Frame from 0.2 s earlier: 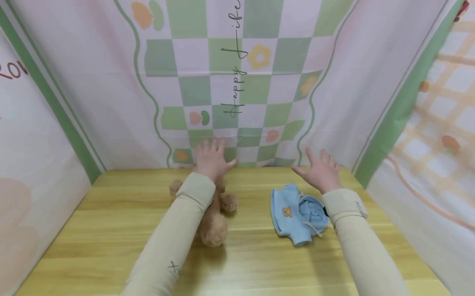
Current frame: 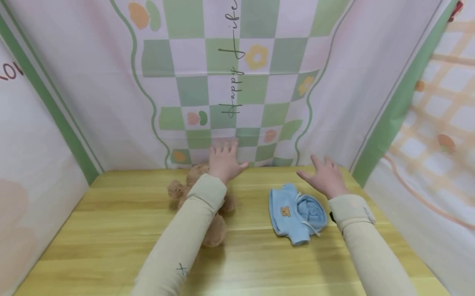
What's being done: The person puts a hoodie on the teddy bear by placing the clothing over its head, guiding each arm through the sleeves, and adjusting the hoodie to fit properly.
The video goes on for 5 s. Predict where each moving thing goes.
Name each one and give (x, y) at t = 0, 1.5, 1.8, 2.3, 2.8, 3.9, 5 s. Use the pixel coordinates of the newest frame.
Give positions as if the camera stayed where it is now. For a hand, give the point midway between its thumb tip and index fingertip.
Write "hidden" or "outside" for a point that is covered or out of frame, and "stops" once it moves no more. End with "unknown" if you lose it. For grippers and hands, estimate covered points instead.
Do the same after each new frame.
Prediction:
left hand: (253, 151) (291, 203) (290, 211) (289, 215) (286, 209) (284, 202) (279, 202)
right hand: (314, 163) (319, 220) (320, 224) (320, 224) (319, 216) (319, 218) (311, 211)

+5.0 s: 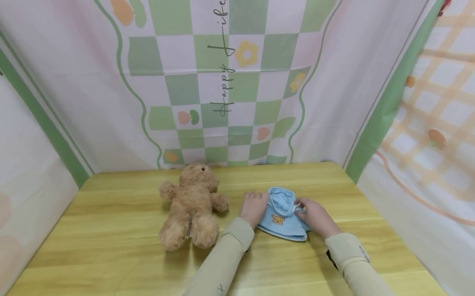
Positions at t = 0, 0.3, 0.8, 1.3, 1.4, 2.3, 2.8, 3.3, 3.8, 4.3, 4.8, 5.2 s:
brown teddy bear: (193, 204) (193, 204) (193, 204) (193, 204) (193, 204) (193, 204) (193, 204) (193, 204) (190, 211) (201, 209) (218, 210) (231, 211)
small light blue hoodie: (283, 215) (283, 214) (280, 200) (276, 174) (274, 171) (213, 167) (198, 181) (196, 183) (198, 184) (205, 183) (219, 183) (230, 183)
left hand: (273, 200) (273, 204) (271, 188) (266, 161) (263, 158) (200, 150) (187, 164) (185, 176) (187, 182) (194, 184) (208, 187) (221, 189)
right hand: (305, 209) (304, 208) (304, 195) (302, 170) (299, 168) (243, 160) (228, 176) (225, 186) (226, 191) (236, 188) (250, 187) (263, 185)

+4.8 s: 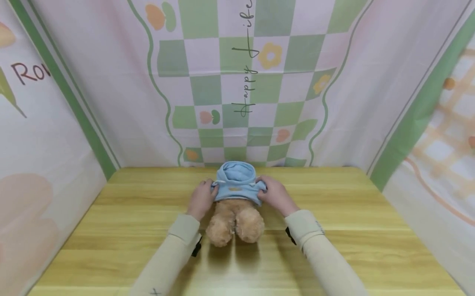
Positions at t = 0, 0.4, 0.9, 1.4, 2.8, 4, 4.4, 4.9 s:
brown teddy bear: (236, 209) (249, 211) (257, 212) (256, 208) stops
small light blue hoodie: (237, 183) (248, 183) (256, 184) (255, 184) (252, 181) (257, 150) (256, 162) (255, 166)
left hand: (226, 186) (238, 189) (245, 190) (246, 187) (245, 181) (249, 149) (249, 162) (251, 170)
right hand: (268, 188) (281, 187) (289, 186) (281, 199) (274, 183) (282, 148) (282, 161) (277, 169)

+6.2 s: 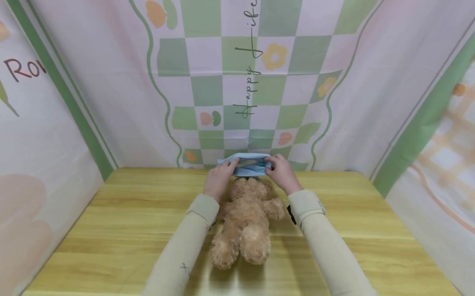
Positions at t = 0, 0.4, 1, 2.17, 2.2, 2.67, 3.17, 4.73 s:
small light blue hoodie: (249, 164) (251, 163) (253, 168) (253, 172) (252, 173) (251, 169) (252, 171) (249, 174)
left hand: (242, 163) (245, 161) (248, 166) (245, 173) (245, 173) (244, 169) (245, 171) (245, 180)
right hand: (275, 164) (277, 163) (274, 169) (274, 175) stops

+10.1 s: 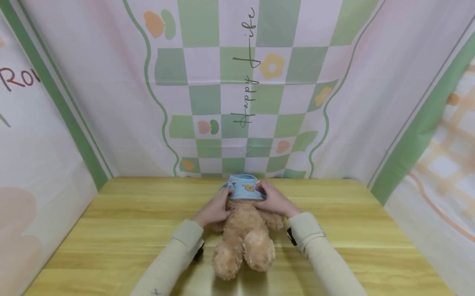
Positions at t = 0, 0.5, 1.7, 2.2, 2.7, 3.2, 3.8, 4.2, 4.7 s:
left hand: (243, 202) (246, 201) (243, 201) (247, 195) (247, 196) (242, 203) (250, 208) stops

